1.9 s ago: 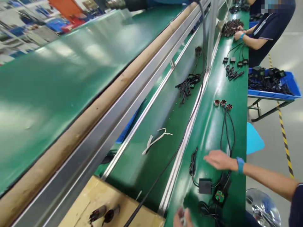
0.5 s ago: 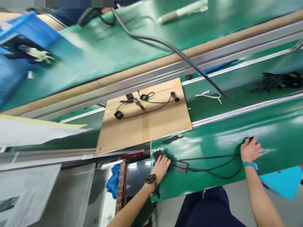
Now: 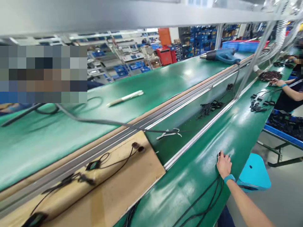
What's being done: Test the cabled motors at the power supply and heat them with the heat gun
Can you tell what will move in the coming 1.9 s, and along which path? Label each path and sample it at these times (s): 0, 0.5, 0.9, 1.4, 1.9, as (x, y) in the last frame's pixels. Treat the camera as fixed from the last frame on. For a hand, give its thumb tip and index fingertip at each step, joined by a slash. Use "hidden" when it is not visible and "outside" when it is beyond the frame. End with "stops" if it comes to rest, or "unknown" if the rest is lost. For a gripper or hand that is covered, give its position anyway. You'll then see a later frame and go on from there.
bunch of three motors with black cables and control boxes: (206, 201) (218, 157) hidden hidden hidden
right hand: (220, 157)/(222, 152) (234, 141)/(232, 140) (233, 131)/(233, 130) stops

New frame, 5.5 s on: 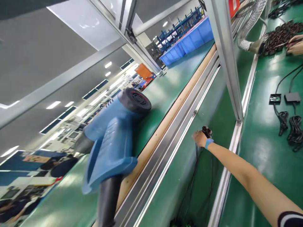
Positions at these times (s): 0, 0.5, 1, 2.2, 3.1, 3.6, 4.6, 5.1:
larger bunch of motors with black cables and control boxes: (198, 183) (198, 176) (201, 173) (225, 190) outside outside outside outside
right hand: (198, 141)/(196, 138) (198, 147)/(195, 140) (208, 151)/(194, 140) (237, 182)/(229, 165) (259, 193)/(247, 179) (259, 192)/(245, 181) (270, 221)/(258, 218) outside

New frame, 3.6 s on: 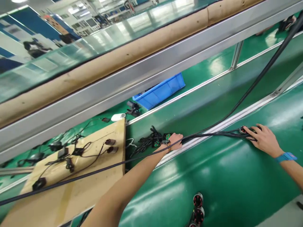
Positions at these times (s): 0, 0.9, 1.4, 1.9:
larger bunch of motors with black cables and control boxes: (194, 137) (198, 186) (154, 217) (129, 217)
left hand: (180, 143)/(181, 141) (175, 219)/(177, 213) unknown
right hand: (248, 137)/(244, 127) (242, 150)/(235, 146) (208, 173)/(200, 171) (183, 195)/(175, 184)

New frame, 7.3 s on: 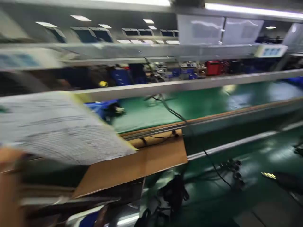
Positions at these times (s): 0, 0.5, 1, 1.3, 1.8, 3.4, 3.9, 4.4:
blue corded heat gun: hidden outside (302, 159) (292, 154) (258, 143) (254, 144) stops

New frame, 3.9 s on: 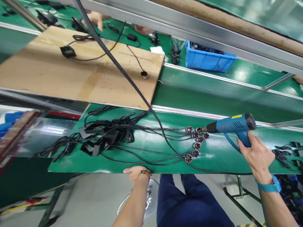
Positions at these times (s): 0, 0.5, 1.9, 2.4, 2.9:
blue corded heat gun: (234, 124) (233, 126) (214, 117) stops
right hand: (240, 138)/(249, 131) (240, 139)/(250, 132) (221, 129)/(229, 121) stops

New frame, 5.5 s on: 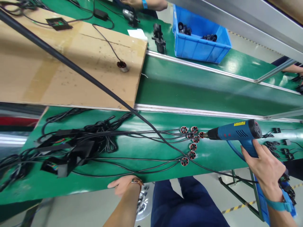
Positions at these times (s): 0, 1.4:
left hand: (113, 181)/(119, 179) (109, 188)/(124, 187)
right hand: (246, 146)/(255, 139) (239, 147)/(249, 140)

